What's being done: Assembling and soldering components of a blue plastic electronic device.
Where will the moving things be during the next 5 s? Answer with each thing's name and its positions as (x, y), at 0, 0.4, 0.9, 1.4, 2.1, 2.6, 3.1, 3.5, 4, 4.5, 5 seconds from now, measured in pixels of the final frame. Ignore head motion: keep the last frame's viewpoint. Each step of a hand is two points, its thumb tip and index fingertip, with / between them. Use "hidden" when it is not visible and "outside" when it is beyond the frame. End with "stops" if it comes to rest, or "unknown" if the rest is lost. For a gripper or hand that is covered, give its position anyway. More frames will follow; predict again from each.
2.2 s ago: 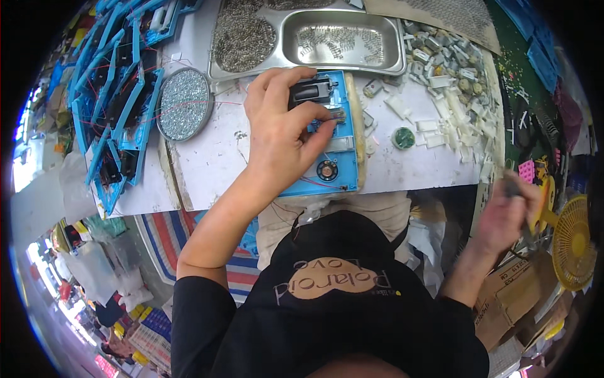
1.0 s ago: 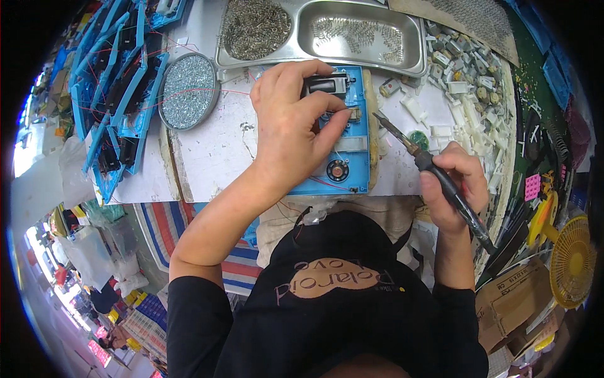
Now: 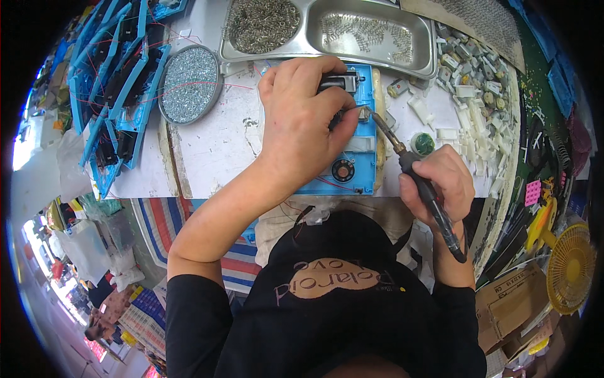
black soldering iron: (421, 181) (438, 180) (442, 176) (442, 177) (427, 188) (427, 185) (435, 187) (443, 183) (442, 173) (441, 168) (446, 166)
left hand: (346, 113)/(344, 106) (348, 113)/(345, 106) (345, 115)/(344, 106) (344, 113)/(345, 103) (346, 124)/(346, 115) (347, 122)/(347, 114) (348, 121)/(347, 115) (300, 114)/(293, 77) (269, 93)/(276, 70) (260, 99)/(251, 91) (281, 78)/(283, 86)
right hand: (399, 171)/(417, 162) (417, 173)/(440, 162) (421, 170)/(444, 159) (422, 173)/(444, 159) (403, 182)/(425, 169) (406, 182)/(427, 166) (415, 182)/(436, 168) (423, 178)/(444, 165) (424, 170)/(446, 156) (423, 168)/(443, 152) (429, 165)/(452, 145)

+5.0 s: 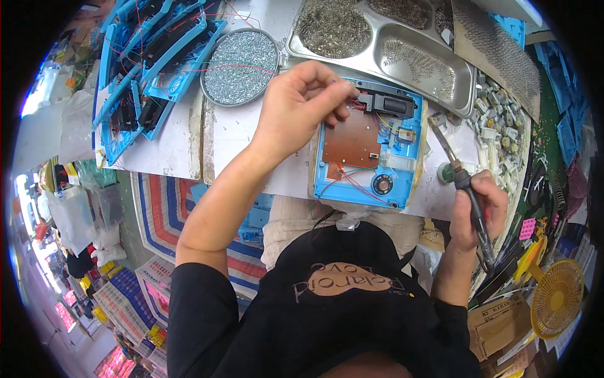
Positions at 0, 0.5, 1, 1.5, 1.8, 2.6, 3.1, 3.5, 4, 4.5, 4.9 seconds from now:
black soldering iron: (470, 194) (479, 182) (468, 173) (418, 121) (417, 89) (424, 117) (469, 178) (439, 189) (435, 181) (436, 183) (441, 185)
thin red wire: (357, 101) (351, 99) (382, 119) (383, 112) (358, 103) (385, 120) (377, 118) (372, 116) stops
left hand: (348, 87)/(344, 94) (317, 99)/(311, 84) (372, 119)/(380, 111) (371, 118)/(368, 107) (350, 103)/(349, 96) (373, 126)/(373, 118) (371, 125)/(365, 117) (370, 124)/(362, 116) (368, 122)/(362, 116) (363, 117)/(359, 114) (363, 117)/(358, 114)
right hand: (456, 191)/(478, 177) (463, 185)/(483, 168) (443, 178)/(469, 154) (395, 121)/(409, 89) (385, 94)/(403, 48) (389, 124)/(421, 92) (448, 178)/(474, 157) (423, 186)/(440, 170) (418, 178)/(432, 162) (417, 180)/(430, 166) (423, 183)/(438, 168)

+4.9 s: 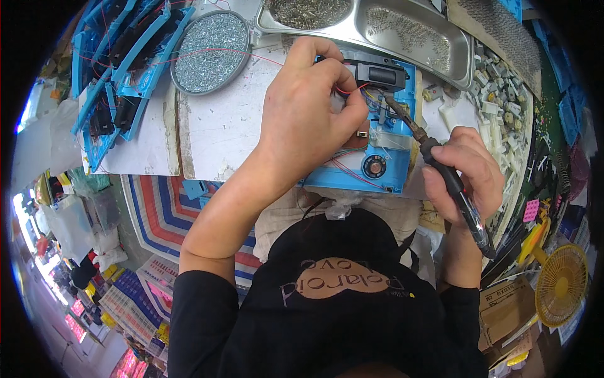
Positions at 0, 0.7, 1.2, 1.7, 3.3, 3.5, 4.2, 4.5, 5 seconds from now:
black soldering iron: (443, 166) (439, 158) (429, 150) (440, 165) (495, 195) (474, 207) (460, 194) (477, 200) (482, 201)
left hand: (348, 92)/(342, 89) (354, 90)/(347, 88) (355, 92)/(350, 87) (355, 91)/(350, 86) (372, 144)/(379, 137) (364, 151)/(372, 145) (362, 153)/(374, 145) stops
right hand: (422, 164)/(438, 146) (420, 154)/(430, 135) (418, 151)/(427, 131) (426, 162)/(440, 144) (480, 201)/(487, 177) (456, 205)/(461, 188) (445, 193)/(446, 178) (466, 201)/(470, 180) (472, 204)/(475, 182)

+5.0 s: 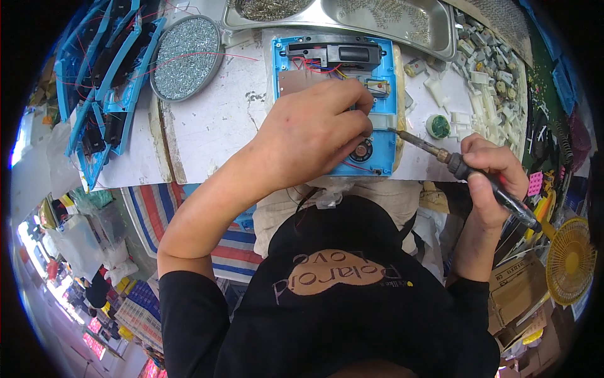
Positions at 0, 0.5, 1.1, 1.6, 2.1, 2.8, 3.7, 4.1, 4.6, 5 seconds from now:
black soldering iron: (474, 175) (452, 179) (457, 173) (562, 212) (573, 192) (573, 161) (573, 161) (573, 161) hidden hidden
left hand: (351, 137)/(362, 129) (348, 139)/(359, 132) (352, 144)/(361, 133) (349, 145)/(361, 133) (331, 140)/(344, 131) (333, 122)/(348, 104) (353, 114)/(369, 91) (354, 116)/(372, 90) (342, 89)/(358, 76) (360, 75)/(378, 40)
right hand: (469, 180)/(469, 156) (439, 182)/(443, 162) (446, 166)/(445, 151) (570, 225)/(567, 214) (580, 185)/(577, 187) (386, 91)/(410, 94) (393, 82)/(404, 83) (386, 88)/(400, 96) (542, 45)/(543, 45) (547, 63)/(547, 57)

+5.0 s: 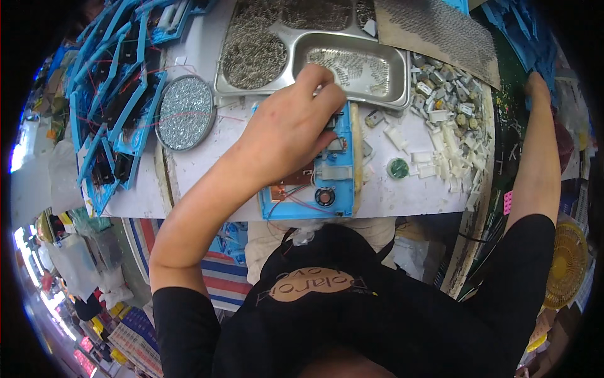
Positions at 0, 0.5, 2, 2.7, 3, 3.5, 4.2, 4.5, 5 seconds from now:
blue plastic back cover: hidden (478, 138) (311, 154) (312, 155) (311, 156) (305, 158) (310, 156) (300, 166) (300, 166)
left hand: (327, 131)/(338, 103) (338, 142)/(348, 88) (286, 213)/(267, 154) (287, 208)/(263, 154) (285, 198)/(269, 167) (276, 191)/(267, 186) (227, 153)/(221, 134) (191, 122)/(186, 120) (188, 121)/(183, 124)
right hand: (523, 75)/(522, 69) (540, 122)/(534, 49) (355, 171)/(336, 142) (354, 172)/(339, 145) (349, 173)/(335, 147) (341, 173)/(330, 146) (357, 174)/(335, 144) (307, 135)/(316, 125) (198, 111)/(201, 104)

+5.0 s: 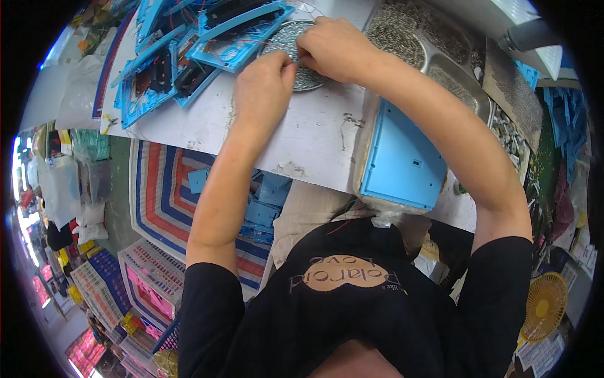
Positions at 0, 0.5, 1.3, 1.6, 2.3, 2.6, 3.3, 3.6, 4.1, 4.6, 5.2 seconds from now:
left hand: (295, 64)/(285, 64) (346, 88)/(337, 86) (338, 125)/(327, 128) (283, 120)/(277, 123) (358, 116)/(355, 113) (382, 107)/(376, 103) (381, 108)/(366, 107) (384, 111)/(372, 111) (293, 71)/(286, 67) (294, 59)/(285, 63) (411, 177)/(420, 172)
right hand: (307, 60)/(312, 56) (313, 33)/(325, 32) (324, 45)/(329, 41) (455, 56)/(459, 62) (497, 153)/(500, 152) (488, 168)/(491, 167) (447, 114)/(448, 111) (444, 118)/(446, 116) (350, 70)/(348, 66) (315, 50)/(321, 46) (441, 164)/(445, 156)

